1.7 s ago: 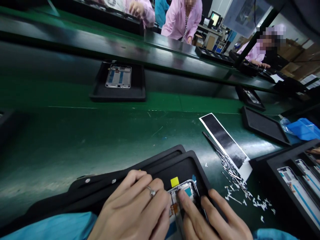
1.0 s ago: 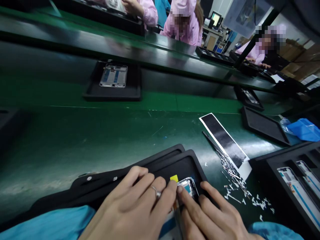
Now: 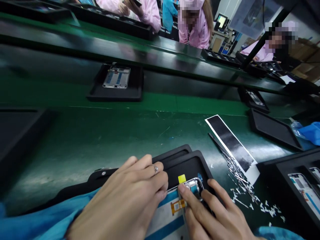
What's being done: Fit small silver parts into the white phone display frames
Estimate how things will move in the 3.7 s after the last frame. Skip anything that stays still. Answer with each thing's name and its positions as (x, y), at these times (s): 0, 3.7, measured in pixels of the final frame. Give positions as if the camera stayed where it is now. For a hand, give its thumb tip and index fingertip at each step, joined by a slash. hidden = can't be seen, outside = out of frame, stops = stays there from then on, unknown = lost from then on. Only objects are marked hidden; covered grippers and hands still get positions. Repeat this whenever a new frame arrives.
left hand: (158, 187)/(163, 196) (267, 213)/(258, 213)
right hand: (198, 213)/(188, 215) (259, 209)/(255, 222)

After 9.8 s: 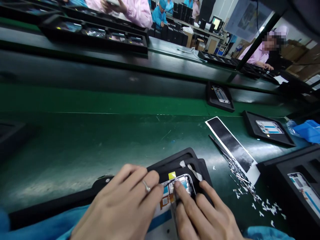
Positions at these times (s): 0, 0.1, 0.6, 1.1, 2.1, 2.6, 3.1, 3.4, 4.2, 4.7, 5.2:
small thin silver part: hidden hidden hidden hidden hidden hidden hidden hidden (242, 172) (264, 188) (259, 198)
left hand: (150, 191)/(159, 199) (151, 191)/(160, 198) (152, 188)/(164, 193) (145, 184)/(155, 195) unknown
right hand: (189, 210)/(180, 212) (189, 211)/(180, 213) (186, 205)/(181, 208) (180, 204)/(173, 207) unknown

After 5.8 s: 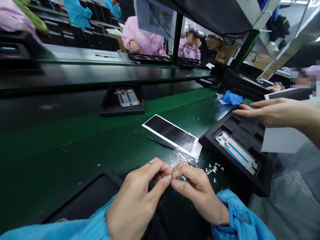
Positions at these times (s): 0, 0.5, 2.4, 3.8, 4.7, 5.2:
left hand: (173, 171)/(171, 181) (171, 175)/(172, 184) outside outside outside outside
right hand: (172, 181)/(173, 189) (175, 176)/(175, 189) outside outside outside outside

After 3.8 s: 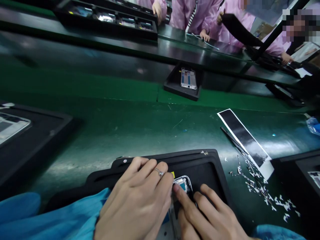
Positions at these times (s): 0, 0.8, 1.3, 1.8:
left hand: (175, 193)/(175, 184) (146, 198)/(167, 183) (156, 192)/(169, 182) (145, 200)/(166, 185)
right hand: (195, 216)/(180, 213) (187, 215)/(181, 214) (184, 216)/(180, 211) (188, 214)/(178, 214)

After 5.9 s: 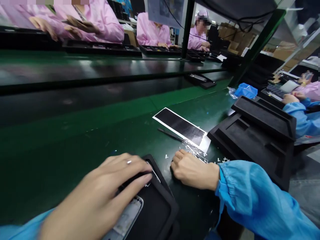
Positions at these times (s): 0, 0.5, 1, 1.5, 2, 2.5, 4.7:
small thin silver part: hidden hidden hidden (190, 164) (189, 187) (182, 191) (76, 230)
left hand: (139, 177)/(145, 174) (179, 164)/(176, 161) (177, 157)/(180, 162) (188, 164)/(196, 169) (179, 193)/(184, 200) (174, 205)/(177, 205) (67, 232)/outside
right hand: (175, 170)/(179, 171) (186, 156)/(189, 160) (178, 164)/(180, 170) (183, 167)/(183, 187) (194, 183)/(190, 193) (188, 192)/(186, 205) outside

